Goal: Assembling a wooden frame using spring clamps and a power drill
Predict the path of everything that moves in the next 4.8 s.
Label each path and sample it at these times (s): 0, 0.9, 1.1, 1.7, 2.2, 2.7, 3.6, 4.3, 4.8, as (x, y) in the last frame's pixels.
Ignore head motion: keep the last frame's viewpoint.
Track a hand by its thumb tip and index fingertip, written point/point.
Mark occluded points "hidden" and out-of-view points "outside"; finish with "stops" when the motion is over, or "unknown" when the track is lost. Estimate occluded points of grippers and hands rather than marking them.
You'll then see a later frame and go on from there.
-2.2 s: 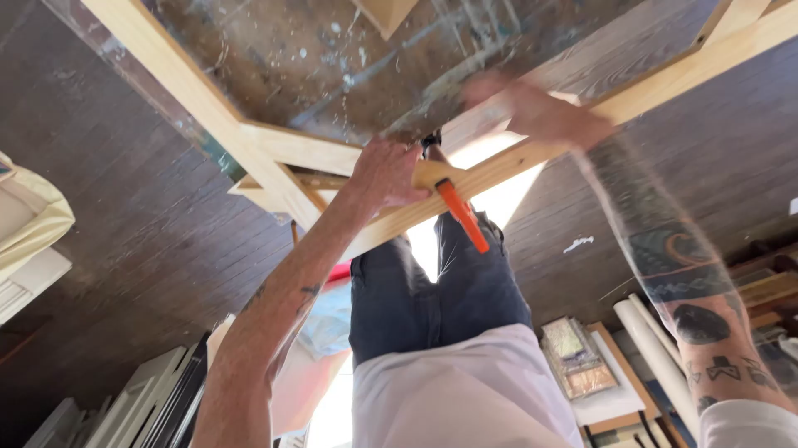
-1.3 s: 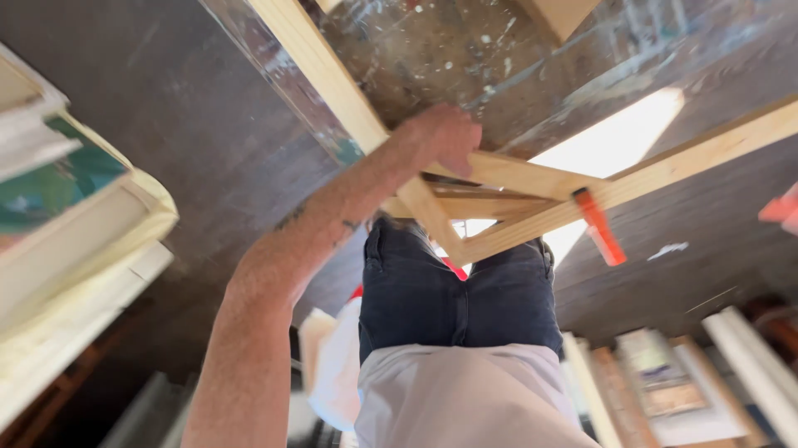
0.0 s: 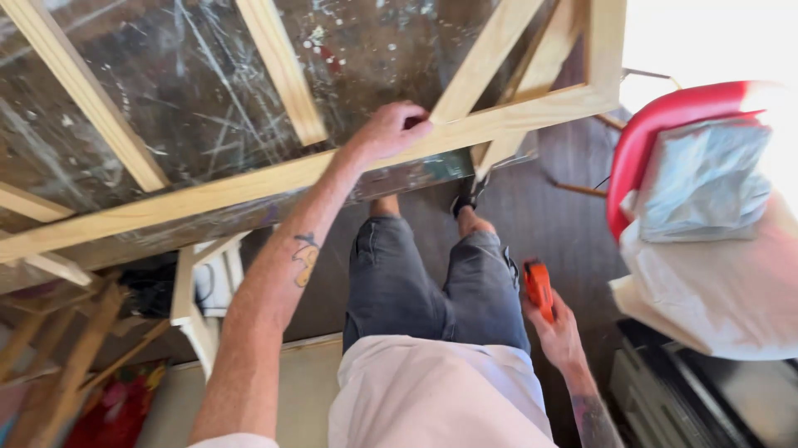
orange spring clamp: (539, 290) (459, 173) (473, 157) (472, 150) (471, 136) (470, 135) (442, 163) (428, 157) (430, 161)
left hand: (431, 128)/(430, 128) (427, 120)/(430, 119) (426, 122)/(430, 112) (420, 130)/(427, 120) (421, 155)/(424, 116) stops
right hand: (527, 305)/(530, 307) (449, 208)/(452, 202) (451, 195)/(455, 185) (457, 192)/(461, 174) (451, 183)/(455, 162) (450, 182)/(455, 158) (431, 198)/(436, 200) (419, 184)/(436, 192) (420, 190)/(435, 197)

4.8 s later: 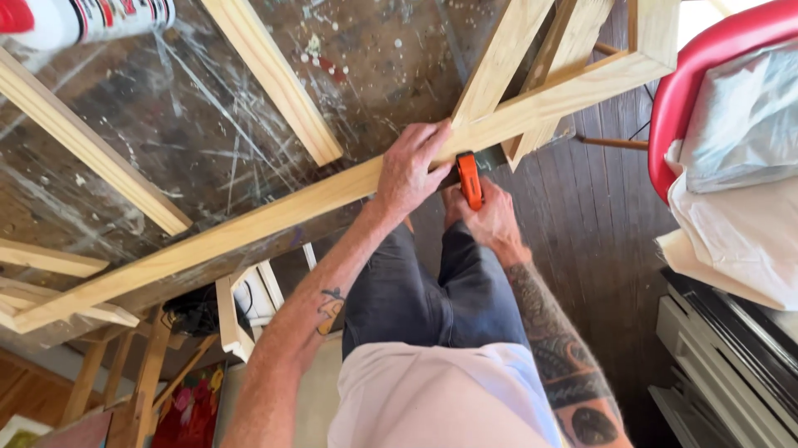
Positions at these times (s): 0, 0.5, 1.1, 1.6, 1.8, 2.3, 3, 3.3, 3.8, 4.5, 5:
orange spring clamp: (470, 180) (454, 168) (454, 168) (454, 168) (454, 168) (454, 168) (454, 168) (454, 168) (454, 168) (454, 168) (475, 172)
right hand: (454, 194)/(470, 197) (467, 184)/(497, 156) (433, 152)/(495, 103) (424, 159)/(480, 109) (423, 161)/(474, 111) (429, 161)/(447, 123) (437, 164)/(460, 116) (440, 168)/(450, 131) (439, 161)/(459, 113) (530, 177)/(505, 151) (455, 194)/(488, 157)

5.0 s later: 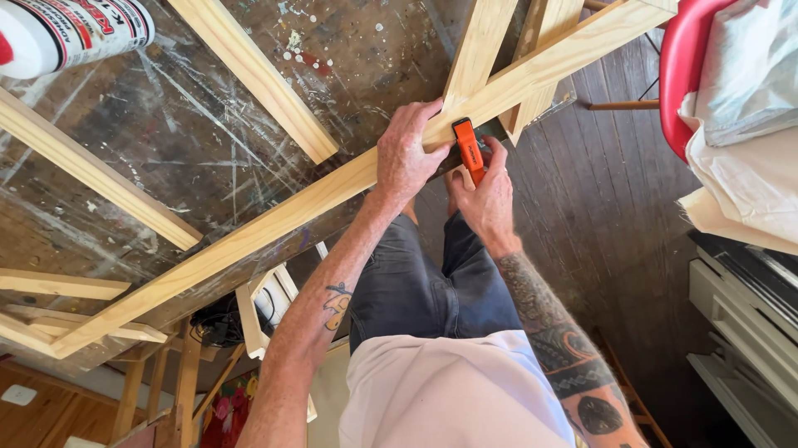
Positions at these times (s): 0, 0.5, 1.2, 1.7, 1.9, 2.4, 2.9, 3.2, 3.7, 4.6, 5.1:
orange spring clamp: (470, 151) (470, 151) (474, 127) (475, 126) (475, 130) (480, 136) stops
left hand: (450, 144)/(442, 102) (451, 146)/(444, 103) (451, 146)/(444, 102) (448, 116)/(435, 73) (451, 116)/(437, 67) (449, 117)/(438, 72) (455, 86)/(439, 43) (450, 101)/(436, 48) (424, 178)/(457, 178) (387, 255)/(402, 222) (548, 295)/(528, 253)
right hand: (457, 179)/(487, 137) (457, 171)/(479, 134) (459, 149)/(487, 123) (462, 153)/(498, 109) (465, 153)/(500, 114) (478, 148)/(518, 112) (483, 148)/(517, 115) (487, 147)/(523, 112) (557, 182)/(521, 153) (473, 235)/(467, 192) (603, 407)/(507, 289)

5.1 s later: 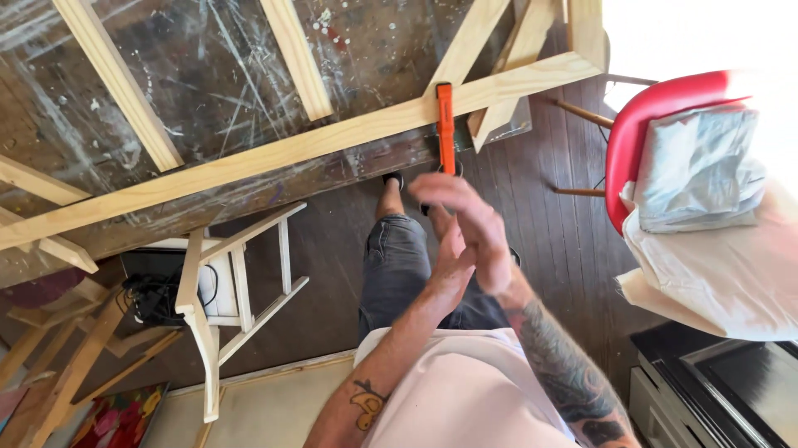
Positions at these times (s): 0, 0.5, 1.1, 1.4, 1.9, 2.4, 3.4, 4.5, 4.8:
left hand: (468, 228)/(460, 198) (535, 259)/(551, 226) (444, 149)/(463, 110) (448, 176)/(465, 153) (427, 126)/(423, 69) (430, 128)/(426, 76) outside unknown
right hand: (480, 254)/(429, 182) (568, 212)/(587, 144) (467, 279)/(475, 204) (455, 164)/(453, 115) (481, 108)/(488, 53) (475, 114)/(440, 30) outside unknown

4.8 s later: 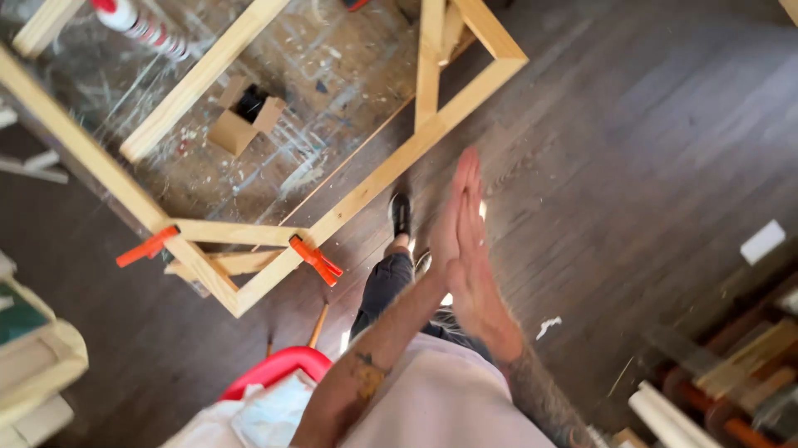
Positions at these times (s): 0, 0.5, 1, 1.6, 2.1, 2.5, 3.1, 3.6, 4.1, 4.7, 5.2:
orange and black cordless drill: (357, 4) (357, 4) (385, 46) (507, 106) (501, 103) (476, 107) (469, 101) (470, 103) (490, 107) (503, 106) (498, 107)
long screwdriver bit with silver holder: hidden outside outside outside outside (346, 26) (331, 14) (316, 18) (323, 90) (330, 86) (330, 86)
left hand: (455, 190)/(469, 155) outside outside outside outside (383, 2)/(378, 21) outside (333, 10)/(338, 9) (338, 85)/(326, 102) outside outside
right hand: (452, 257)/(462, 192) (517, 137)/(517, 150) (463, 9)/outside (488, 52)/(460, 40) (471, 48)/(446, 33) (439, 36)/(417, 31) (423, 28)/(407, 20) (409, 20)/(381, 11) (428, 35)/(404, 23) (416, 4)/outside (416, 2)/outside

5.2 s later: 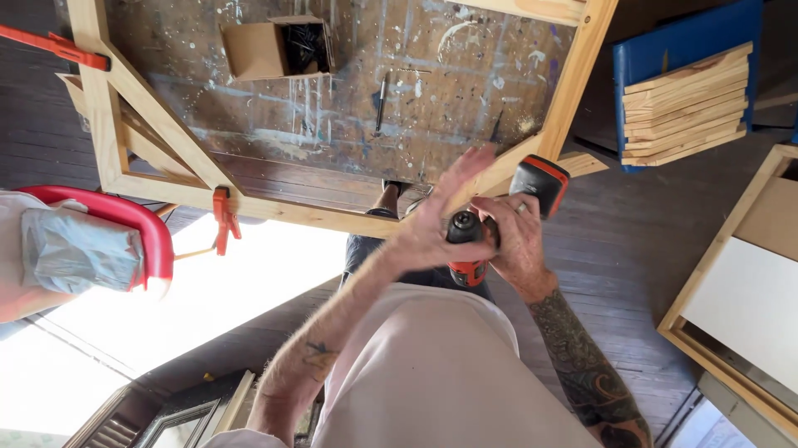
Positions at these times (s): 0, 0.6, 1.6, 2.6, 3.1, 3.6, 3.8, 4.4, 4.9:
orange and black cordless drill: (468, 253) (477, 233) (487, 256) (521, 309) (522, 313) (522, 316) (521, 311) (522, 306) (528, 301)
silver twist drill bit: hidden hidden (476, 98) (579, 274) (581, 285) (588, 287) (588, 283) (539, 223) (526, 209)
left hand: (493, 245)/(483, 153) (433, 111)/(428, 95) (473, 99)/(470, 88) (584, 291)/(594, 267) (584, 302)/(593, 280) (590, 305)/(598, 283) (589, 303)/(595, 272) (572, 298)/(567, 252) (585, 264)/(557, 259)
right hand: (479, 214)/(477, 197) (482, 207)/(489, 182) (487, 234)/(501, 205) (522, 276)/(541, 255) (523, 281)/(544, 256) (520, 286)/(541, 262) (518, 285)/(541, 261) (517, 280)/(541, 254) (538, 268)/(552, 256)

